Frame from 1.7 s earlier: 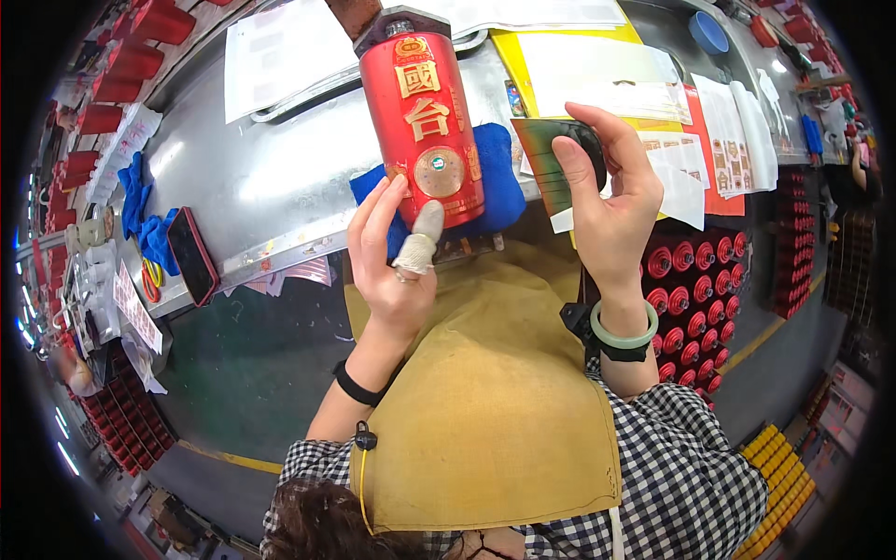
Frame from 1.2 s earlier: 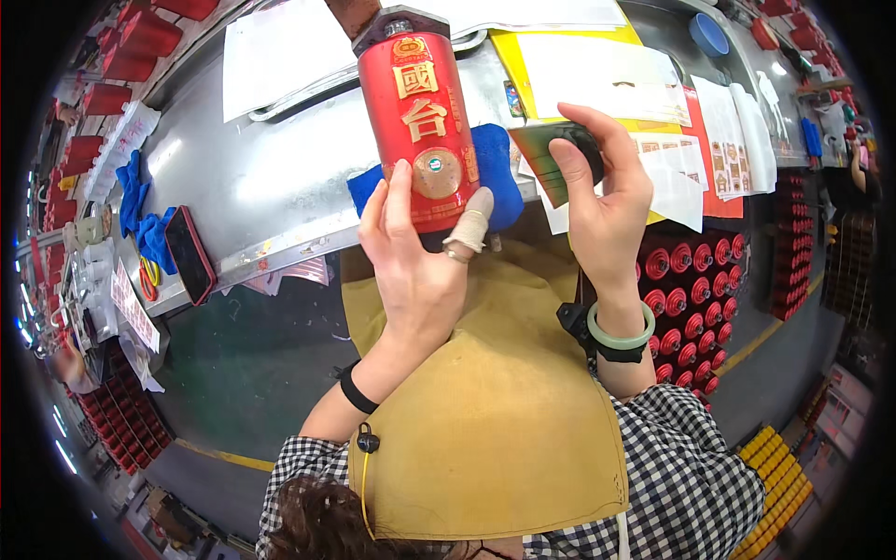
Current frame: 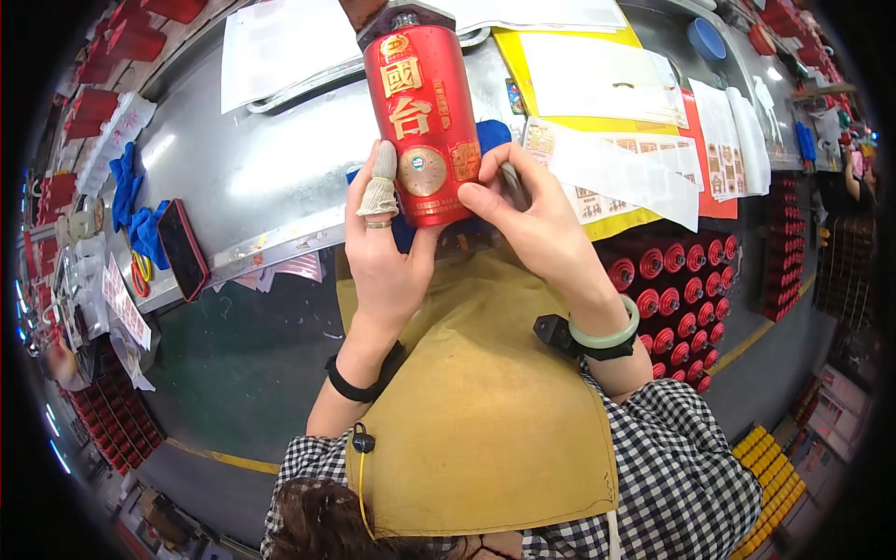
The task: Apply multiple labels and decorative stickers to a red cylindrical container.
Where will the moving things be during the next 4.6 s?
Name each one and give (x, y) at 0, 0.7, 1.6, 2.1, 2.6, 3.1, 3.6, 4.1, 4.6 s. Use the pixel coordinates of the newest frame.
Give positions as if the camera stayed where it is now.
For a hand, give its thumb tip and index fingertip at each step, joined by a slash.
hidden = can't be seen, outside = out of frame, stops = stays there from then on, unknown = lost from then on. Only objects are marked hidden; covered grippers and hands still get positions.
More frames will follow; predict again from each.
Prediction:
dark green scraper card: (512, 183) (486, 182) (406, 161) (427, 128) (423, 149) (418, 172) (440, 123) (436, 183) (444, 218)
left hand: (434, 212)/(386, 150) (436, 210)/(386, 146) (470, 211)/(369, 139) (439, 205)/(360, 141) (435, 210)/(362, 140) (439, 202)/(359, 134) (441, 207)/(368, 137) (430, 214)/(372, 137) (417, 209)/(378, 128)
right hand: (460, 195)/(477, 184) (493, 189)/(479, 172) (435, 172)/(422, 156) (468, 160)/(447, 146) (456, 213)/(427, 210) (468, 184)/(439, 181) (474, 132)/(449, 123) (481, 194)/(459, 191) (490, 208)/(469, 205)

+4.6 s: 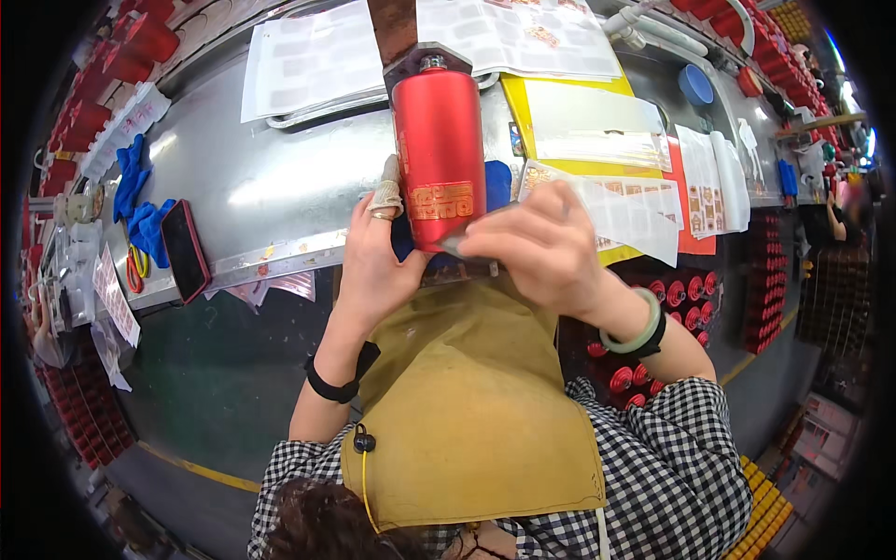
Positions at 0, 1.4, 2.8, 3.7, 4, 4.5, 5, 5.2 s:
dark green scraper card: (454, 245) (477, 158) (480, 253) (507, 244) (528, 226) (509, 235) (507, 235) (500, 251)
left hand: (422, 236)/(396, 157) (448, 235)/(396, 166) (446, 240)/(390, 164) (452, 253)/(435, 218) (443, 253)/(422, 199) (429, 239)/(396, 180) (432, 243)/(396, 183) (450, 255)/(401, 178)
right hand: (495, 240)/(478, 235) (489, 176)/(478, 167) (502, 272)/(483, 264) (508, 230)/(511, 214) (534, 212)/(535, 194) (464, 240)/(478, 218) (460, 241)/(478, 222) (493, 227)/(496, 212)

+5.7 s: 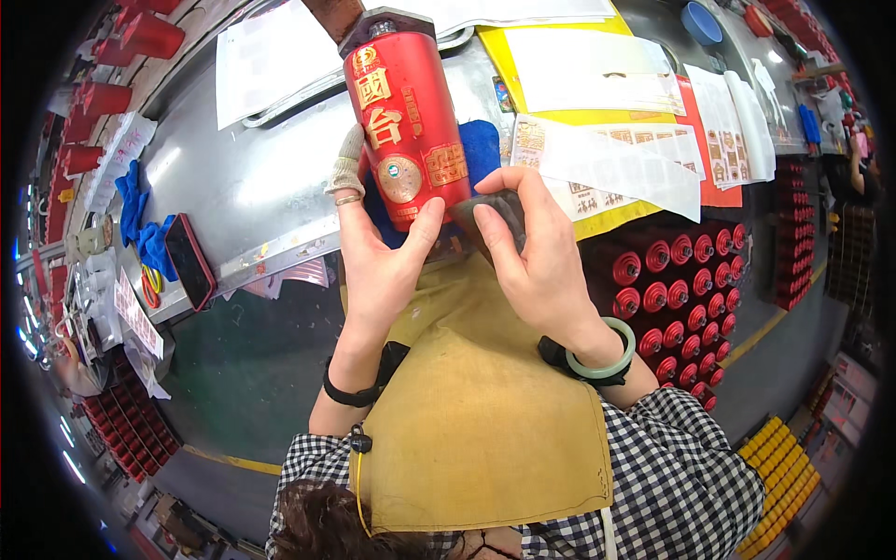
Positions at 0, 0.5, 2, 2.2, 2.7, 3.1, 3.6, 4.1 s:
dark green scraper card: (489, 221) (486, 222) (444, 266) (489, 208) (684, 159) (606, 61) (618, 87) (525, 217)
thin gold sticker strip: hidden hidden hidden hidden hidden (598, 93) (592, 82) (443, 220)
right hand: (485, 214)/(488, 191) (478, 216)/(483, 194) (483, 260)/(466, 251) (505, 221)/(499, 204) (636, 133)/(656, 141) (590, 76)/(601, 73) (609, 87)/(607, 84) (473, 219)/(481, 216)

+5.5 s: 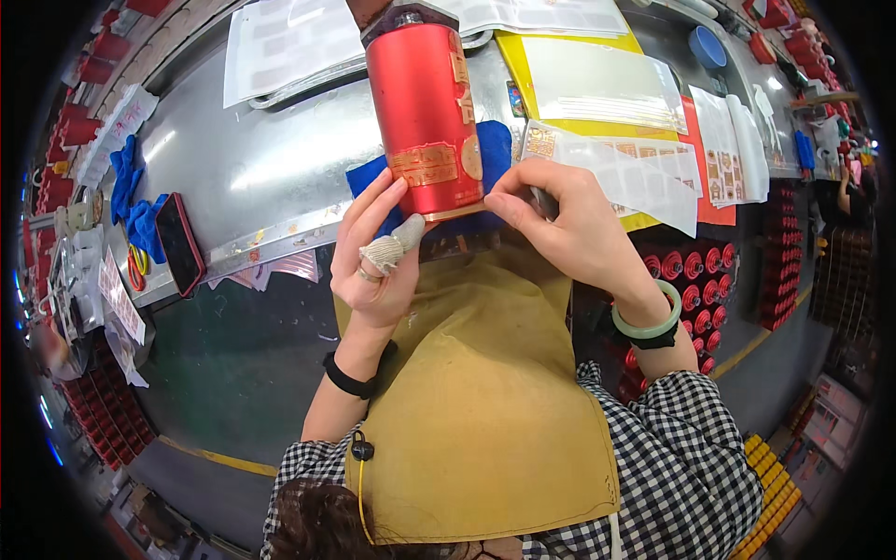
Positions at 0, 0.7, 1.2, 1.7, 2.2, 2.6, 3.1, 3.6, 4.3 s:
left hand: (428, 213)/(424, 204) (431, 215)/(435, 201) (427, 217)/(434, 200) (431, 215)/(421, 192) (426, 213)/(418, 196) (425, 216)/(409, 191) (425, 214)/(413, 192) (421, 216)/(396, 182) (418, 218)/(397, 191)

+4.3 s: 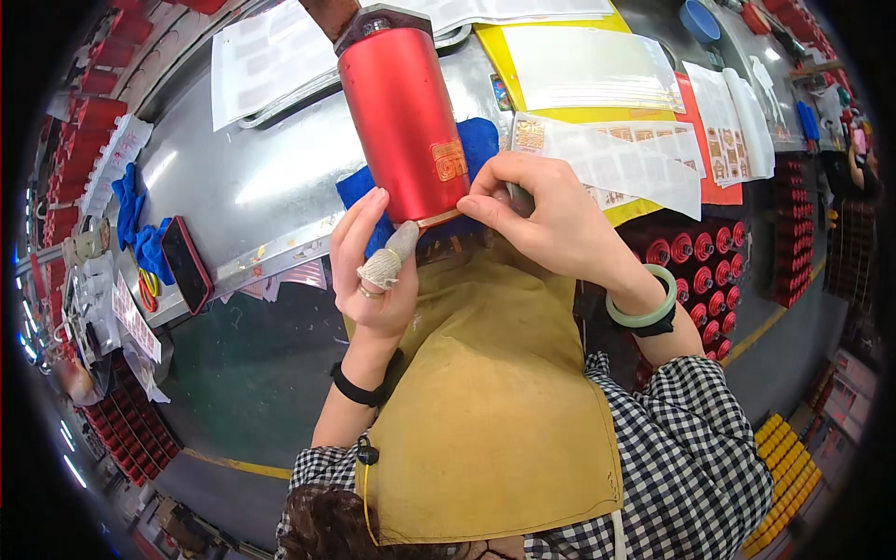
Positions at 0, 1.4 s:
dark green scraper card: (518, 199) (495, 205)
left hand: (409, 224)/(383, 201) (413, 221)/(404, 199)

